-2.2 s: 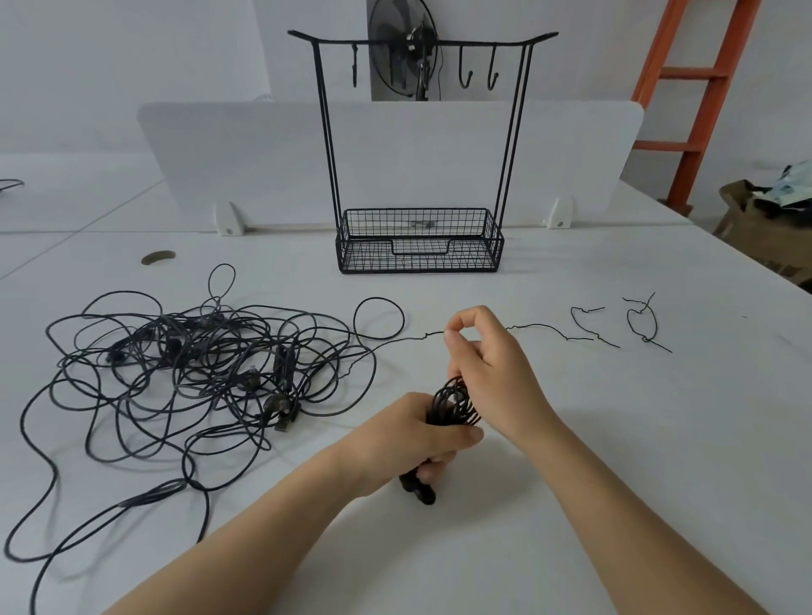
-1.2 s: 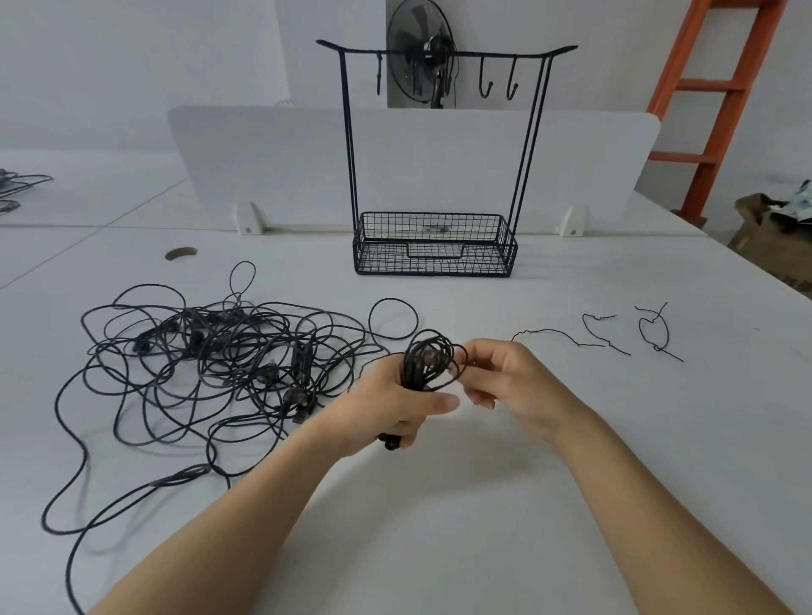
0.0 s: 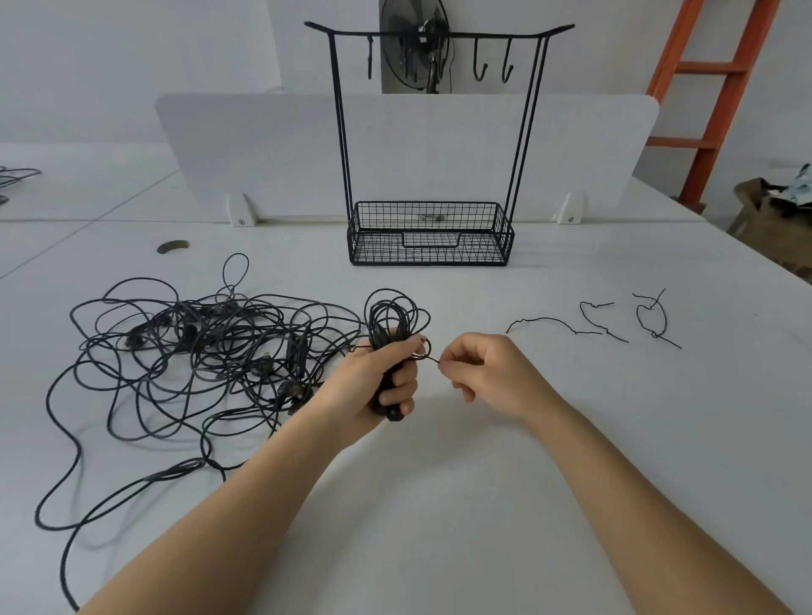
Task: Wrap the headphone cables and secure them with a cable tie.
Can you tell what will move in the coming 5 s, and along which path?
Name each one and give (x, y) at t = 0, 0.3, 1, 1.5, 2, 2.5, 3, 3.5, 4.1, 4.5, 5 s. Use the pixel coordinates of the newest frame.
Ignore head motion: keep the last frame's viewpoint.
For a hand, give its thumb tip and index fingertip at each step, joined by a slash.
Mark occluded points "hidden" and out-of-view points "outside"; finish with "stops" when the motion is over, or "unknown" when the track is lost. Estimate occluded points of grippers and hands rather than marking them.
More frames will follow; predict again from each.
coiled black earphones: (395, 349) (402, 364) (392, 347) (410, 360) (390, 350) (396, 350) (400, 354) (386, 346) (382, 351) (387, 357) (403, 361)
black twist tie: (426, 358) (432, 358) (422, 362) (439, 376) (422, 374) (419, 372) (420, 368) (415, 350) (415, 352) (420, 350) (425, 354)
left hand: (422, 341)/(418, 356) (433, 361)/(436, 375) (414, 334)/(417, 359) (437, 355)/(427, 393) (417, 335)/(412, 367) (412, 341)/(402, 378) (416, 346)/(408, 374) (407, 326)/(389, 351) (404, 325)/(392, 354) (407, 323)/(402, 369) (422, 330)/(422, 375)
right hand: (437, 360)/(440, 370) (442, 355)/(443, 366) (437, 345)/(431, 360) (441, 353)/(444, 357) (422, 359)/(432, 389) (422, 339)/(445, 369) (417, 342)/(439, 365) (424, 353)/(435, 372) (430, 347)/(435, 356) (410, 354)/(416, 364) (419, 352)/(421, 370)

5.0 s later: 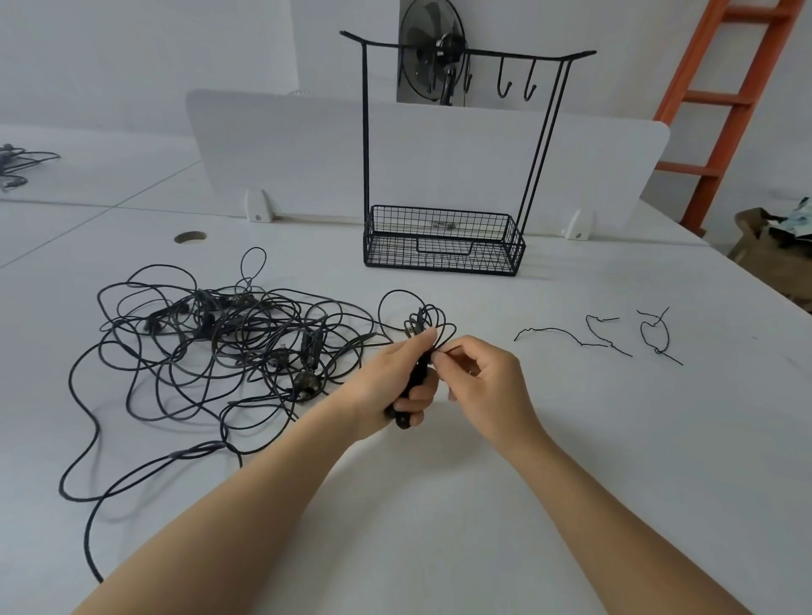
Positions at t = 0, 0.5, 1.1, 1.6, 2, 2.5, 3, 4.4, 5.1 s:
coiled black earphones: (419, 360) (443, 358) (428, 363) (450, 386) (449, 341) (430, 343) (440, 322) (445, 335) (450, 348)
black twist tie: (440, 355) (478, 364) (450, 362) (481, 362) (474, 336) (463, 365) (475, 349) (469, 356) (481, 355)
left hand: (439, 332)/(437, 374) (429, 364)/(467, 329) (437, 356)/(446, 340) (448, 387)/(476, 367) (428, 319)/(435, 325) (449, 358)/(456, 347) (392, 346)/(409, 306) (434, 340)/(440, 324) (433, 373)/(446, 302)
right hand: (434, 352)/(436, 370) (462, 351)/(465, 362) (455, 353)/(455, 364) (478, 356)/(484, 367) (472, 333)/(469, 336) (453, 348)/(459, 361) (468, 333)/(467, 341) (459, 360)/(470, 372) (457, 359)/(479, 377)

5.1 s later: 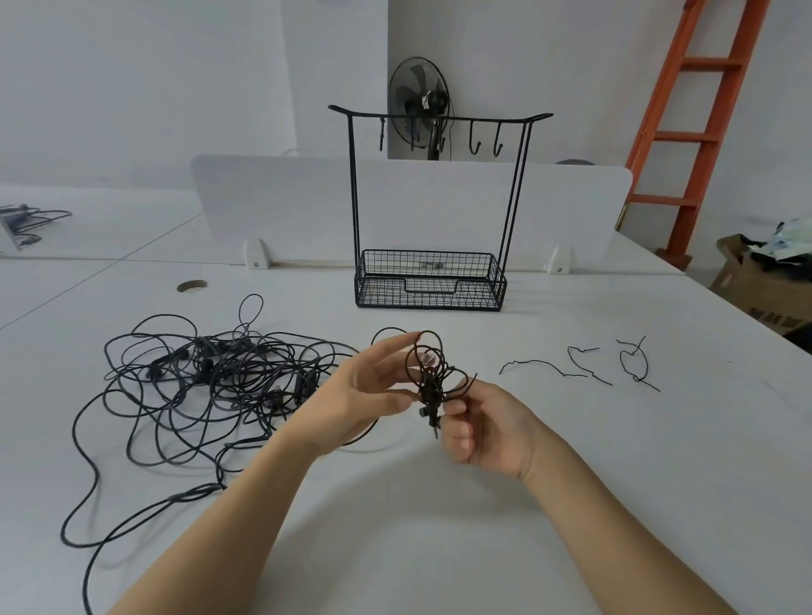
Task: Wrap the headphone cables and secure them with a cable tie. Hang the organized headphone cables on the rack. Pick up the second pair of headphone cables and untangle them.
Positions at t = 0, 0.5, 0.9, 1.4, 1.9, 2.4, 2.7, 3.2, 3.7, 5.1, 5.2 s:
coiled black earphones: (431, 384) (423, 394) (411, 388) (412, 398) (426, 365) (509, 194) (520, 170) (505, 176) (503, 183) (488, 179) (488, 179)
black twist tie: (461, 389) (447, 404) (435, 390) (439, 385) (440, 384) (515, 212) (532, 180) (518, 176) (510, 188) hidden hidden
black earphones with red earbuds: hidden hidden hidden hidden hidden hidden hidden hidden hidden (412, 249) (415, 205)
tangled pile of black cables: (237, 392) (237, 392) (237, 392) (237, 392) (237, 392) (237, 392) (237, 392) (237, 392) (237, 392) (209, 384) (212, 380)
left hand: (414, 409)/(426, 341) (416, 375)/(409, 371) (391, 368)/(400, 350) (386, 365)/(406, 359) (420, 341)/(438, 327) (503, 166)/(511, 158) (524, 134)/(530, 130) (500, 133)/(506, 135) (493, 147)/(494, 154) (360, 372)/(335, 322) (350, 362)/(322, 312)
right hand: (439, 394)/(459, 410) (429, 408)/(453, 425) (433, 396)/(429, 421) (411, 384)/(415, 396) (447, 366)/(445, 380) (484, 361)/(471, 371) (474, 360)/(475, 377) (481, 344)/(483, 382) (484, 360)/(480, 374) (491, 173)/(492, 163) (515, 92)/(510, 108)

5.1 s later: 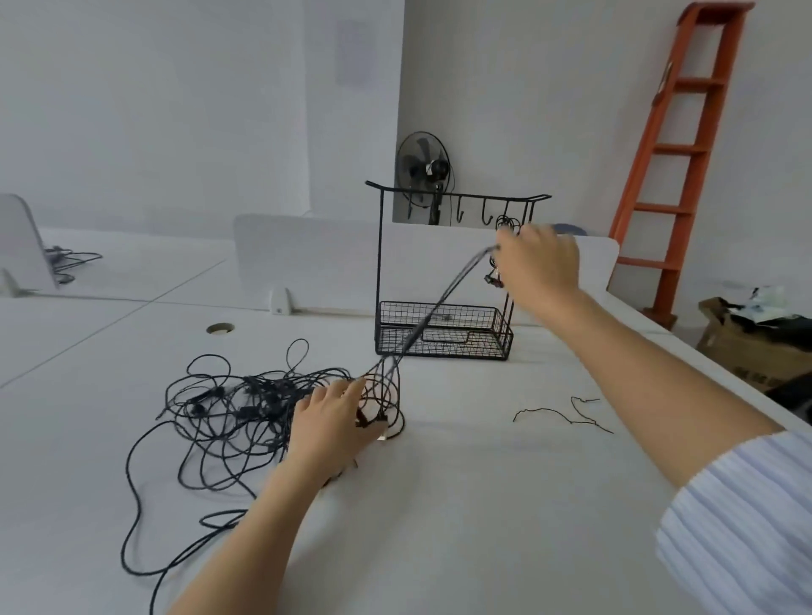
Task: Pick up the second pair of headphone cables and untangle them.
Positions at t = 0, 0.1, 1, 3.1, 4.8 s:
black earphones with red earbuds: (438, 304) (443, 268) (490, 440) (656, 230) hidden
tangled pile of black cables: (260, 418) (263, 415) (276, 426) (302, 413) hidden
left hand: (387, 413)/(364, 367) (378, 404)/(354, 357) (344, 377)/(350, 376) (297, 361)/(311, 356) unknown
right hand: (507, 246)/(507, 237) (528, 187)/(523, 198) (543, 461)/(564, 446) outside unknown

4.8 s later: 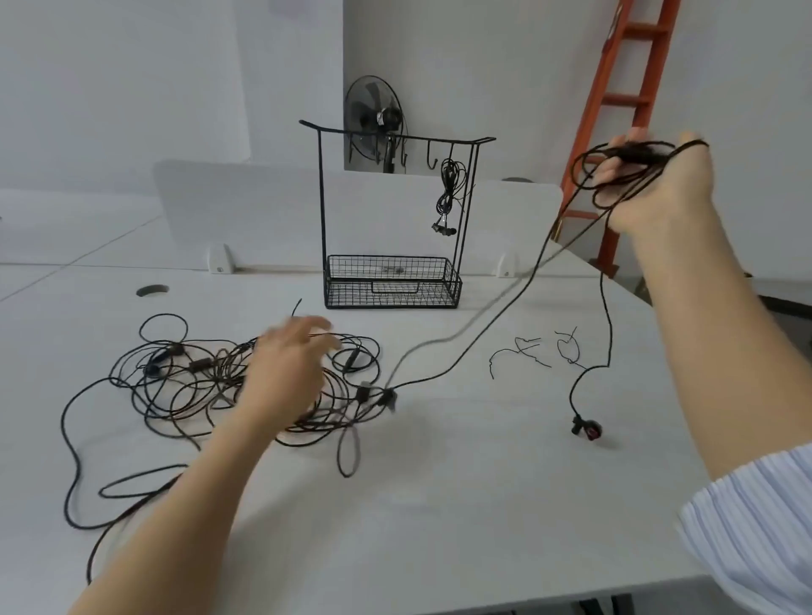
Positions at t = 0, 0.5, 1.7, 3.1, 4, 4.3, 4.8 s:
black earphones with red earbuds: hidden (619, 275) (513, 410) (473, 392) (486, 391) (508, 407) (509, 400)

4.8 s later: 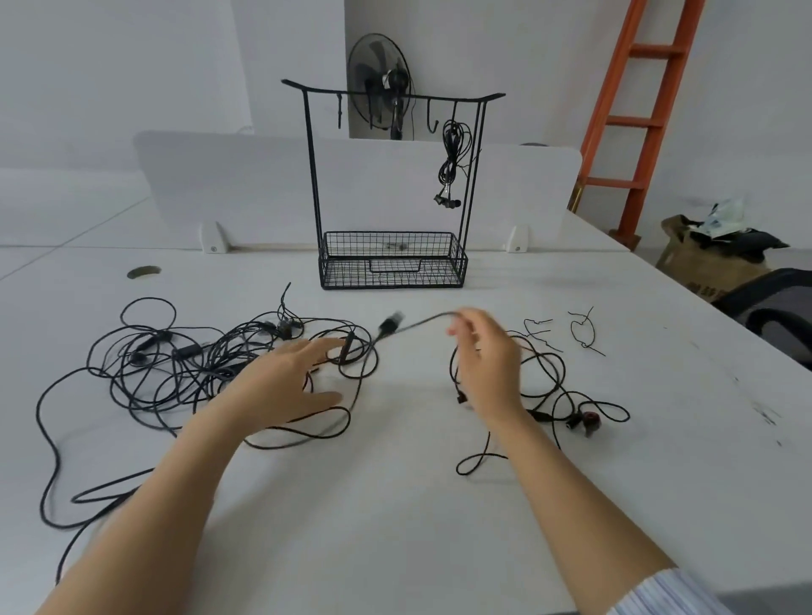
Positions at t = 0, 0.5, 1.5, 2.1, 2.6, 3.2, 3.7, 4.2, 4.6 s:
black earphones with red earbuds: (514, 393) (521, 388) (513, 396) (511, 407) (502, 418) (497, 364) (511, 350) (529, 398) (502, 418)
tangled pile of black cables: (213, 374) (213, 371) (210, 373) (213, 364) (221, 373) (225, 368) (210, 375) (221, 366) (230, 375)
left hand: (343, 391)/(346, 332) (281, 352)/(304, 346) (317, 352)/(308, 326) (223, 339)/(244, 299) (250, 335)/(277, 310) (218, 343)/(217, 315) (301, 325)/(304, 318) (178, 323)/(177, 319) (226, 320)/(245, 326)
right hand: (454, 314)/(444, 319) (578, 231)/(568, 235) (531, 202)/(489, 225) (477, 273)/(464, 276) (327, 417)/(346, 425) (521, 122)/(497, 149) (662, 3)/(620, 8) (641, 85)/(616, 118) (370, 379)/(429, 393)

